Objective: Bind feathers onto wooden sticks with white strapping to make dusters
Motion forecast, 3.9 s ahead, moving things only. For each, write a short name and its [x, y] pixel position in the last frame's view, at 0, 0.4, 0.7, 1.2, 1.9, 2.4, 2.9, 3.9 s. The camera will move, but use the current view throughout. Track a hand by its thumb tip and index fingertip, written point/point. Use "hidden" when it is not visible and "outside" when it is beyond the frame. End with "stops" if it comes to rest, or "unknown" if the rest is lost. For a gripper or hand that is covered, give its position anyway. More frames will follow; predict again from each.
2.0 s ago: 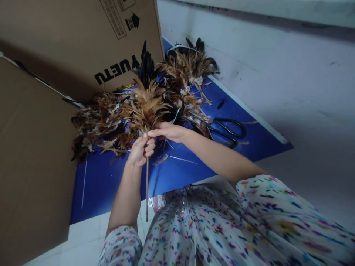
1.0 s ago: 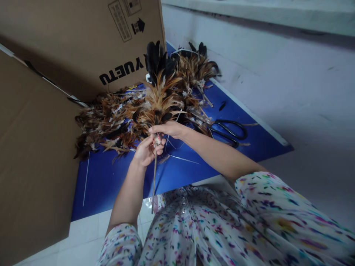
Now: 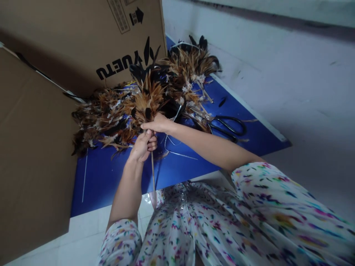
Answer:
feather duster on wooden stick: [149, 107] [137, 109] [137, 108] [137, 109] [140, 106] [142, 106] [143, 105] [150, 104]
left hand: [154, 128]/[154, 135] [142, 124]/[145, 131] [140, 124]/[143, 130] [140, 124]/[143, 130] [142, 124]/[146, 131] [144, 125]/[148, 132] [145, 126]/[149, 133] [150, 130]/[153, 137]
right hand: [139, 126]/[147, 128] [162, 117]/[161, 119] [169, 124]/[167, 126] [164, 119]/[163, 118] [149, 126]/[152, 125] [148, 125]/[151, 124] [147, 125]/[151, 124] [140, 123]/[146, 127]

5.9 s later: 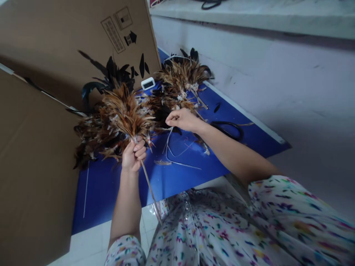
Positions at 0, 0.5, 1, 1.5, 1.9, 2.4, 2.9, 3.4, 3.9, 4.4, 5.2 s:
feather duster on wooden stick: [129, 120] [127, 121] [128, 120] [132, 119] [131, 120] [132, 115] [142, 113] [151, 113] [152, 113] [152, 112] [135, 121]
small brown feather tuft: hidden hidden [149, 117] [142, 123] hidden hidden hidden hidden hidden hidden hidden
left hand: [135, 137]/[137, 141] [133, 138]/[136, 140] [135, 139]/[139, 140] [139, 137]/[146, 143] [140, 137]/[146, 143] [143, 134]/[147, 141] [152, 130]/[151, 137] [159, 134]/[157, 143] [158, 133]/[158, 143] [162, 134]/[156, 144] [143, 135]/[141, 145]
right hand: [167, 123]/[166, 124] [166, 129]/[167, 130] [153, 129]/[157, 130] [144, 136]/[150, 135] [143, 136]/[146, 135] [144, 135]/[145, 135] [149, 131]/[152, 132] [144, 135]/[151, 136] [145, 132]/[151, 133] [144, 130]/[150, 137] [169, 140]/[167, 141]

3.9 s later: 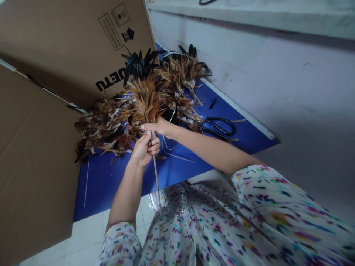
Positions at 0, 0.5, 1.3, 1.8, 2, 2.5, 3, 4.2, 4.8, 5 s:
feather duster on wooden stick: [148, 109] [148, 108] [132, 117] [131, 121] [130, 122] [130, 122] [131, 124] [136, 123] [136, 117] [136, 114]
white strapping strip: [164, 150] [164, 150] [164, 150] [155, 91] [150, 38] [152, 115] [152, 125] [153, 115] [160, 128] [165, 136]
left hand: [153, 128]/[154, 137] [157, 129]/[152, 139] [140, 130]/[138, 140] [140, 133]/[137, 141] [139, 133]/[137, 141] [139, 133]/[139, 139] [140, 133]/[142, 139] [145, 134]/[144, 141] [144, 132]/[142, 141] [145, 131]/[141, 139]
right hand: [141, 127]/[147, 128] [141, 125]/[147, 132] [166, 136]/[164, 137] [160, 84]/[163, 87] [152, 43]/[155, 46] [155, 107]/[156, 109] [156, 120]/[155, 122] [160, 109]/[158, 110] [162, 118]/[168, 129] [163, 133]/[167, 135]

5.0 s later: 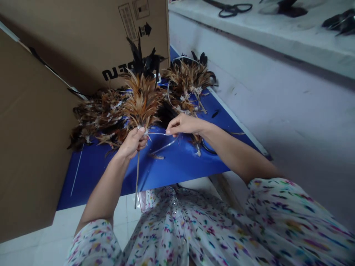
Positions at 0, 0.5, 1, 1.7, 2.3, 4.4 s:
feather duster on wooden stick: [142, 109] [149, 104] [149, 105] [123, 78] [132, 87] [137, 46]
white strapping strip: [168, 135] [166, 128] [160, 123] [172, 110] [164, 115] [163, 110]
left hand: [148, 128]/[142, 135] [143, 128]/[140, 133] [126, 123]/[126, 123] [103, 110]/[103, 110] [111, 115]/[111, 115] [108, 85]/[107, 83]
right hand: [165, 133]/[168, 135] [164, 127]/[165, 129] [173, 122]/[165, 126] [200, 111]/[197, 113] [148, 121]/[149, 127] [129, 97]/[125, 94]

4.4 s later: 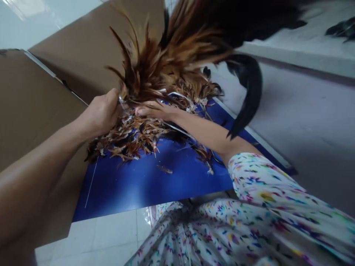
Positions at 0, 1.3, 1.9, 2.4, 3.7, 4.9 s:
feather duster on wooden stick: [145, 74] hidden [151, 123] [145, 121] [147, 103] [158, 123]
white strapping strip: [169, 124] [171, 158] [159, 129] [156, 139] [165, 172] [177, 165]
right hand: [138, 115]/[135, 112] [157, 140]/[155, 145] [145, 106]/[146, 109] [136, 105]/[139, 107] [146, 133]/[147, 130] [163, 140]/[160, 141]

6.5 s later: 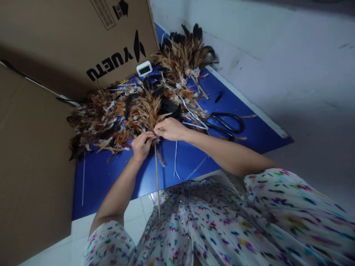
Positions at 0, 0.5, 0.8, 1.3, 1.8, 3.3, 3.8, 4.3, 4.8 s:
white strapping strip: [176, 157] [179, 157] [178, 158] [177, 158] [175, 158] [165, 161] stops

